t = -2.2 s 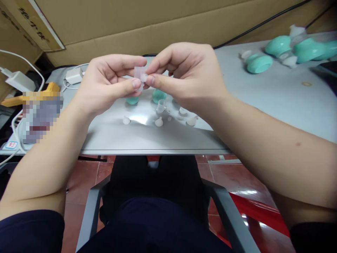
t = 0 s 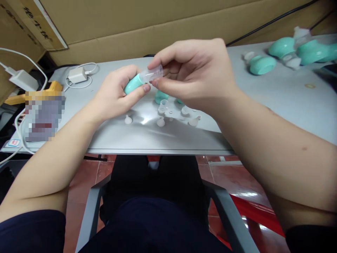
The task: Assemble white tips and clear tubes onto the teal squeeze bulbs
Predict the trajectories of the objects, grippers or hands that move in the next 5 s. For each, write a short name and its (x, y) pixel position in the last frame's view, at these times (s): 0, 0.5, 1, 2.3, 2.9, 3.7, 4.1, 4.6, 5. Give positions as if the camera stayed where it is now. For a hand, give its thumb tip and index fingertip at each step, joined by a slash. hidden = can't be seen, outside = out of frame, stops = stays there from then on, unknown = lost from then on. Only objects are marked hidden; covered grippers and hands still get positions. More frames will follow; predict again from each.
teal squeeze bulb: (133, 86) (133, 87) (132, 86) (133, 82) (132, 84) (132, 84) (128, 77) (125, 80) (127, 85)
clear plastic tube: (151, 74) (150, 78) (150, 78) (150, 73) (147, 77) (145, 75) (144, 66) (137, 74) (140, 76)
white pointed tip: (128, 119) (128, 119) (128, 119) (128, 119) (128, 119) (128, 119) (128, 119) (130, 120) (151, 69)
left hand: (147, 88)/(140, 89) (146, 90)/(132, 92) (147, 91)/(138, 89) (147, 88)/(150, 79) (143, 88)/(147, 78) (147, 87)/(145, 80) (145, 80)/(141, 72) (139, 82)/(132, 77) (143, 84)/(138, 79)
right hand: (151, 83)/(151, 76) (148, 87)/(143, 79) (148, 86)/(144, 82) (154, 75)/(141, 73) (150, 80)/(139, 82) (148, 78)/(146, 74) (147, 73)/(141, 62) (133, 115)/(139, 119) (152, 68)/(152, 68)

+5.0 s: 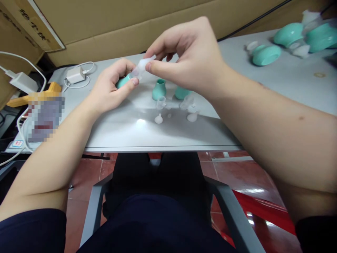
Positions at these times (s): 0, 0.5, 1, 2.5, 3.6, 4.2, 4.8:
teal squeeze bulb: (124, 82) (124, 82) (126, 85) (131, 82) stops
clear plastic tube: (136, 72) (135, 73) (137, 76) hidden (129, 71) stops
white pointed tip: (145, 65) (144, 67) (145, 72) (126, 62) stops
white pointed tip: (158, 119) (158, 119) (158, 119) (158, 119) (159, 113) (155, 81) (153, 78)
small translucent valve: (169, 115) (169, 115) (169, 115) hidden hidden (163, 76) (158, 74)
left hand: (139, 81)/(135, 76) (141, 81)/(137, 74) (144, 82)/(146, 74) (136, 82)/(129, 32) (154, 113)/(156, 114) (156, 85)/(145, 87) (154, 81)/(141, 81)
right hand: (146, 64)/(147, 64) (144, 71)/(143, 68) (144, 73)/(143, 71) unknown

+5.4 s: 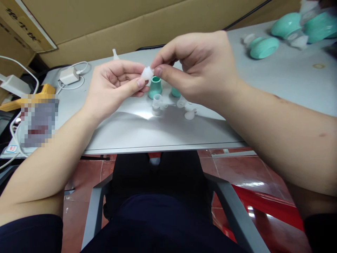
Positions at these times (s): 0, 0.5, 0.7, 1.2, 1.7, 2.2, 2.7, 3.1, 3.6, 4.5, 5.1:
clear plastic tube: (157, 102) (157, 102) (157, 102) (157, 102) (157, 102) (157, 102) (155, 104) (150, 94) (149, 87) (149, 87) (150, 83)
white pointed tip: (147, 74) (149, 78) (151, 79) (150, 86) (150, 84) (152, 112) (149, 114) stops
left hand: (153, 83)/(147, 72) (154, 89)/(148, 78) (155, 93)/(151, 80) (161, 95)/(152, 91) (153, 94)/(151, 87) (148, 115)/(154, 111) (151, 102)/(156, 102) (149, 93)/(145, 94) (152, 84)/(143, 85) (156, 87)/(147, 86) (153, 81)/(143, 80)
right hand: (153, 68)/(150, 73) (151, 79)/(155, 76) (151, 81)/(156, 72) (150, 92)/(157, 80) (150, 84)/(154, 81) (172, 105)/(182, 105) unknown

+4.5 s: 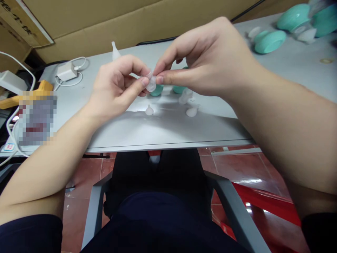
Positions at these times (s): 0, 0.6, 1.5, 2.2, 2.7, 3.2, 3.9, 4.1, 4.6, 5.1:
teal squeeze bulb: (157, 90) (157, 90) (157, 90) (157, 90) (155, 83) (150, 71) (147, 65) (144, 65) (141, 65) (141, 70)
clear plastic tube: (151, 82) (152, 77) (148, 75) (153, 67) (182, 20) (175, 28) (166, 39) (164, 41) (162, 46) (161, 55)
left hand: (157, 82)/(148, 81) (154, 76)/(144, 76) (158, 74)/(144, 82) (157, 80)/(149, 71) (155, 91)/(153, 82) (159, 67)/(159, 68) (152, 68)/(158, 67) (153, 65)/(154, 65) (151, 68)/(151, 66) (151, 77)/(153, 74)
right hand: (155, 82)/(154, 78) (151, 78)/(160, 75) (148, 84)/(138, 68) (155, 75)/(136, 59) (150, 67)/(150, 36) unknown

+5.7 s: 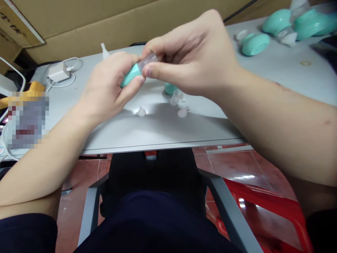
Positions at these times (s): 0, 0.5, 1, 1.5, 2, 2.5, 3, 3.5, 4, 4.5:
teal squeeze bulb: (131, 75) (136, 77) (132, 76) (132, 80) (127, 77) (126, 78) (127, 80) (144, 81) (151, 76) (160, 70)
clear plastic tube: (147, 62) (143, 66) (142, 67) (145, 68) (142, 63) (141, 67) (140, 68) (144, 67) hidden hidden
white pointed tip: (141, 112) (141, 112) (142, 111) (156, 56) (152, 52) (150, 60) (147, 63) (144, 55) (164, 40) (164, 40)
left hand: (144, 81)/(145, 72) (147, 77)/(145, 72) (142, 72)/(144, 74) (152, 75)/(149, 76) (151, 69)/(149, 70) (142, 75)/(147, 75) (147, 76)/(148, 76) (151, 74)/(147, 61) (163, 91)/(188, 71) (180, 116)/(185, 111)
right hand: (140, 75)/(140, 74) (147, 63)/(148, 51) (147, 107)/(149, 112) (149, 70)/(153, 50) (148, 53)/(151, 44) (144, 65)/(150, 59) (140, 72)/(146, 63) (188, 77)/(190, 80) (189, 109)/(183, 108) (194, 107)/(193, 111)

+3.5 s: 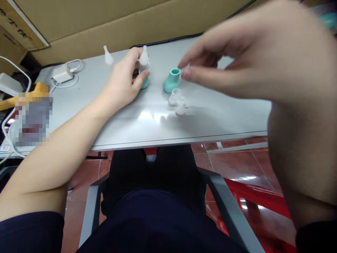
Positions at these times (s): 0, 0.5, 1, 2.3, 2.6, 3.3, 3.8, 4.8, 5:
teal squeeze bulb: (144, 81) (151, 76) (160, 70) stops
white pointed tip: (144, 57) (162, 42) (162, 42) hidden hidden hidden hidden hidden hidden
white pointed tip: (180, 110) (180, 110) hidden (142, 69) (142, 70) (142, 68) (143, 69) (146, 82) (149, 84)
left hand: (151, 75)/(148, 62) (162, 89)/(184, 70) (179, 114)/(183, 109) (144, 76)/(136, 60) (146, 74)/(139, 61) (143, 83)/(141, 60) (144, 86)/(140, 64) (150, 90)/(144, 77) (152, 93)/(150, 82)
right hand: (185, 76)/(187, 79) (188, 107)/(182, 106) (192, 105)/(191, 109) (152, 59)/(151, 56) (143, 72)/(146, 68) (146, 68)/(145, 66) (141, 74)/(150, 67) (143, 90)/(152, 72) (162, 80)/(165, 68)

